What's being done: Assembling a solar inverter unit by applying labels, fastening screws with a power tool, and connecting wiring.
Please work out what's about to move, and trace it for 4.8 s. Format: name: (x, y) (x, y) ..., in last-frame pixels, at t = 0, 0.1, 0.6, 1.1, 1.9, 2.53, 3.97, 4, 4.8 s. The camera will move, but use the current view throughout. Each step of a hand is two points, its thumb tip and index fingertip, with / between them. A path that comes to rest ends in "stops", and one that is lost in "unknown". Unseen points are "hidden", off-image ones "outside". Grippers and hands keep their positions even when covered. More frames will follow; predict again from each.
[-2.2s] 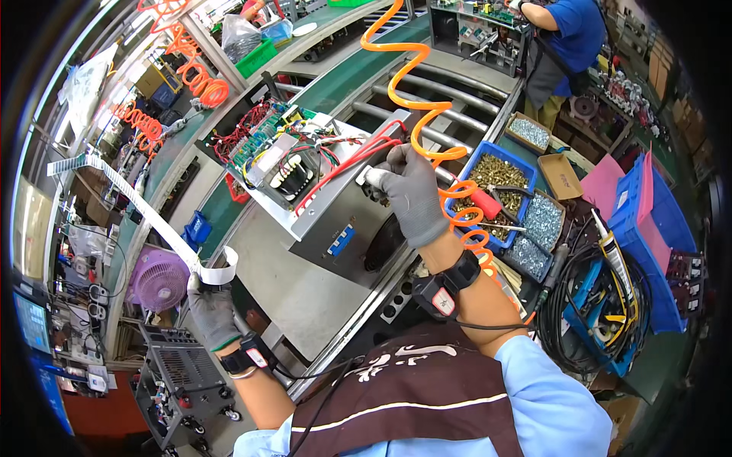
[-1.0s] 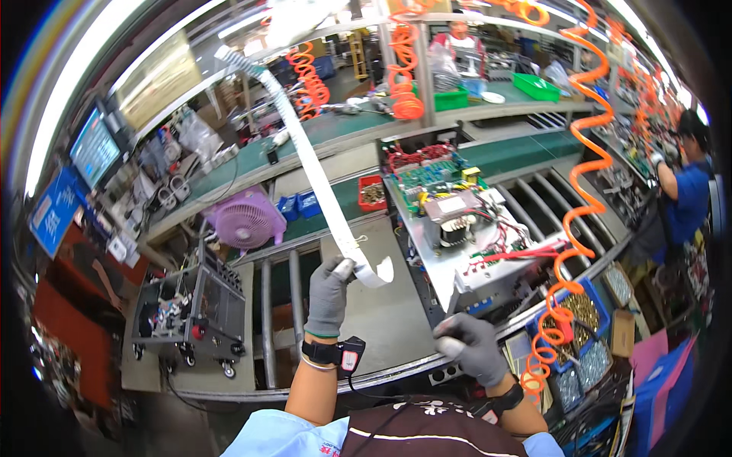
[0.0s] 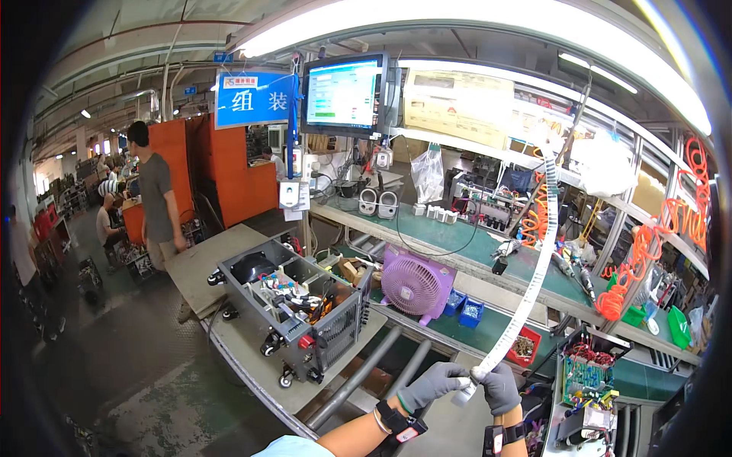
long white barcode label strip: (540, 274) (545, 268) (551, 259) (549, 262) (541, 295) (523, 284) stops
gray inverter unit with blue breaker: (589, 406) (589, 406) (589, 406) (589, 406) (589, 406) (589, 406) (589, 406) (589, 406) (568, 456)
left hand: (467, 382)/(471, 381) (468, 372)/(470, 371) (464, 361)/(466, 361) (463, 362)/(466, 361) (468, 367)/(472, 369) (481, 389)/(487, 387) outside outside outside
right hand: (474, 373)/(474, 367) (477, 362)/(479, 360) (478, 352)/(479, 352) (480, 352)/(480, 352) (480, 366)/(479, 362) (502, 405)/(503, 395) outside outside outside

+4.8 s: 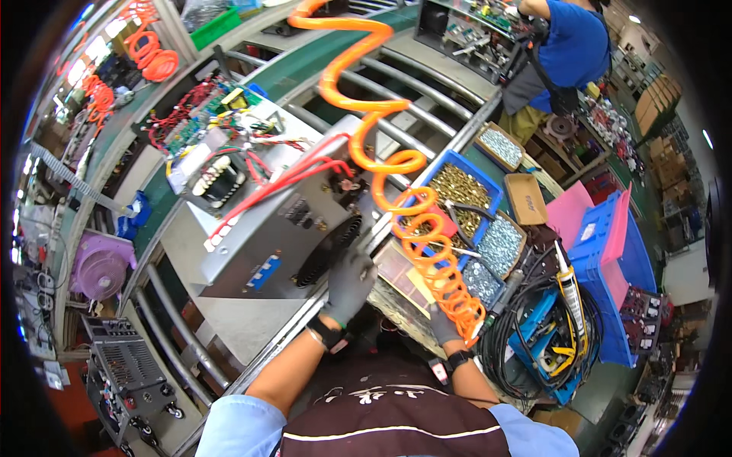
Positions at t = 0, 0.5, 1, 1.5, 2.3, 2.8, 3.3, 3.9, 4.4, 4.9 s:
gray inverter unit with blue breaker: (257, 200) (234, 187) (255, 179) (230, 237) (221, 251) stops
silver rectangular label sticker: hidden hidden hidden (280, 320) (222, 353) (224, 346) (229, 333) (225, 343) stops
left hand: (373, 269)/(368, 266) (345, 313)/(348, 302) (290, 250)/(254, 232) (240, 303)/(204, 285) (225, 329)/(187, 318) (224, 326)/(190, 312) (227, 319)/(193, 304) (217, 322)/(191, 306) (230, 324)/(198, 308) (226, 324)/(195, 307)
right hand: (431, 307)/(435, 302) (378, 284)/(375, 283) (358, 279)/(366, 264) (305, 290)/(303, 280) (235, 321)/(239, 304) (237, 314)/(242, 298) (243, 301)/(247, 287) (238, 315)/(245, 296) (242, 352)/(228, 339) (286, 295)/(274, 286)

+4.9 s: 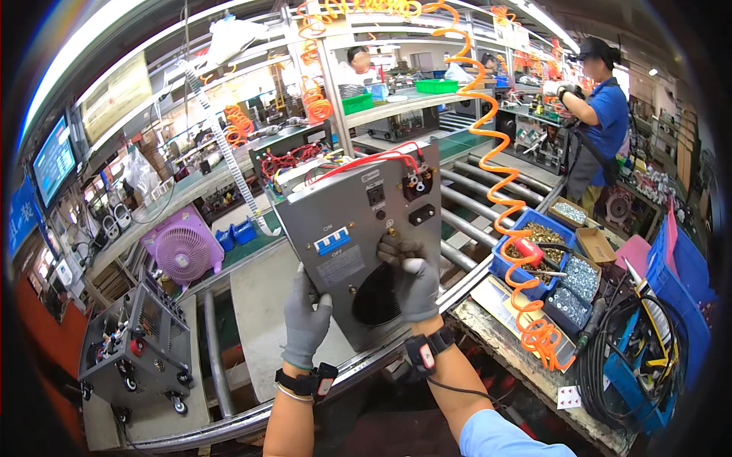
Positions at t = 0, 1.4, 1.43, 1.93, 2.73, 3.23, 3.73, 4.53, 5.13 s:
black power cable: hidden (675, 284) (689, 272) hidden (473, 453) (427, 434) (451, 415) (423, 325) (423, 276)
pneumatic screwdriver with orange coiled hose: hidden (594, 317) (594, 317) (594, 317) (594, 317) (594, 317) (595, 314) (590, 328) (655, 278)
left hand: (328, 295)/(309, 261) (274, 264)/(258, 254) (278, 270)/(260, 259) (527, 380)/(530, 373) (343, 380)/(354, 375) (303, 354)/(302, 361) (302, 319)/(312, 320) (358, 260)/(373, 290) (382, 169)/(391, 171)
right hand: (408, 261)/(401, 247) (682, 317)/(680, 314) (691, 306)/(689, 303) unknown

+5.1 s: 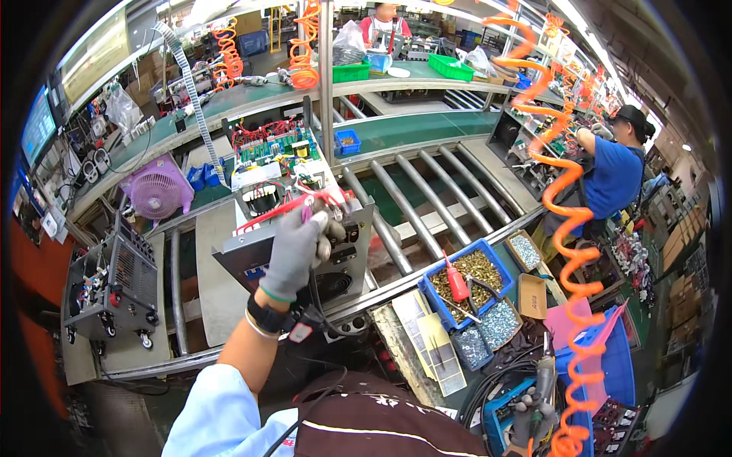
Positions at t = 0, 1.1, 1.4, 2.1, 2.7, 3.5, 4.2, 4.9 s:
black power cable: (326, 323) hidden hidden (363, 336) (374, 328) (370, 328) stops
pneumatic screwdriver with orange coiled hose: (544, 383) (422, 302) (454, 306) (410, 341) (403, 331) (405, 329) (403, 347) (396, 330)
left hand: (323, 216)/(333, 214) (418, 338)/(432, 337) (448, 336)/(455, 350) (354, 271)/(368, 267) (363, 252)/(372, 245) (350, 246)/(365, 248) stops
right hand: (519, 297)/(511, 290) (462, 348)/(427, 290) (490, 339)/(442, 288) (420, 376)/(413, 309) (412, 366)/(410, 307) (399, 347)/(392, 302) (402, 371)/(405, 313) (397, 353)/(399, 302)

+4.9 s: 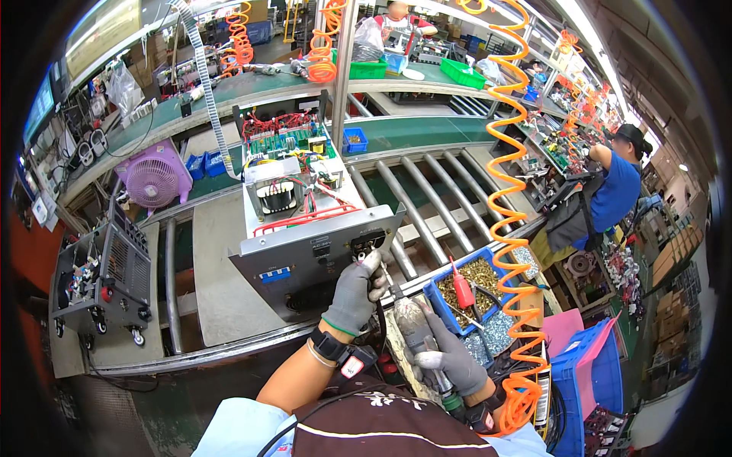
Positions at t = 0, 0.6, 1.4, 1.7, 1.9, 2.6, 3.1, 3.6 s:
black power cable: (383, 331) (381, 341) (364, 338) (373, 345) (369, 344) (371, 343) (374, 339) (369, 347)
pneumatic screwdriver with orange coiled hose: (419, 337) (420, 345) (428, 362) (414, 340) (411, 338) (406, 340) (413, 343) (429, 357)
left hand: (371, 250)/(385, 256) (362, 245)/(374, 256) (353, 257)/(362, 268) (362, 262)/(380, 263) (363, 262)/(377, 262) (368, 260)/(370, 267) (360, 272)/(372, 268) (373, 274)/(379, 268)
right hand: (418, 360)/(416, 307) (422, 369)/(415, 320) (429, 385)/(421, 329) (413, 366)/(411, 310) (411, 363)/(408, 309) (399, 367)/(408, 305) (418, 372)/(409, 317) (442, 385)/(419, 336)

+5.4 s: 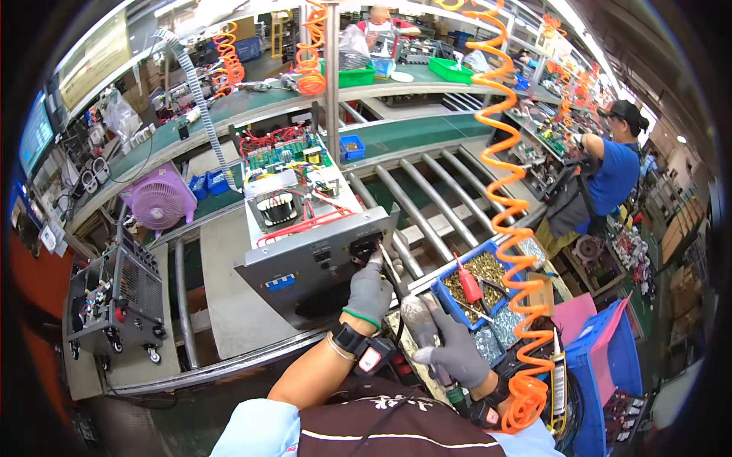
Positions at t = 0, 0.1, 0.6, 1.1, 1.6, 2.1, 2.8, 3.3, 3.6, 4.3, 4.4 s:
black power cable: (399, 320) (398, 327) (388, 314) (388, 314) (388, 314) (388, 314) (396, 314) (392, 314) (389, 316) (383, 320) (383, 320)
pneumatic screwdriver with orange coiled hose: (423, 331) (420, 328) (437, 358) (429, 359) (425, 351) (440, 340) (452, 347) (436, 344) (433, 338) (420, 332) (414, 329)
left hand: (386, 272)/(392, 254) (383, 271)/(386, 257) (355, 283)/(366, 283) (356, 278)/(367, 278) (366, 274)/(378, 278) (350, 271)/(359, 276) (369, 262)/(372, 261) (377, 265)/(372, 256) (378, 264)/(372, 257) (353, 284)/(360, 281) (351, 284)/(359, 278)
right hand: (417, 357)/(426, 300) (413, 356)/(421, 300) (444, 390)/(433, 336) (432, 389)/(424, 333) (439, 375)/(420, 340) (445, 371)/(435, 313) (457, 379)/(448, 320) (436, 376)/(429, 319) (436, 369)/(427, 317) (415, 361)/(418, 305) (412, 357)/(412, 302)

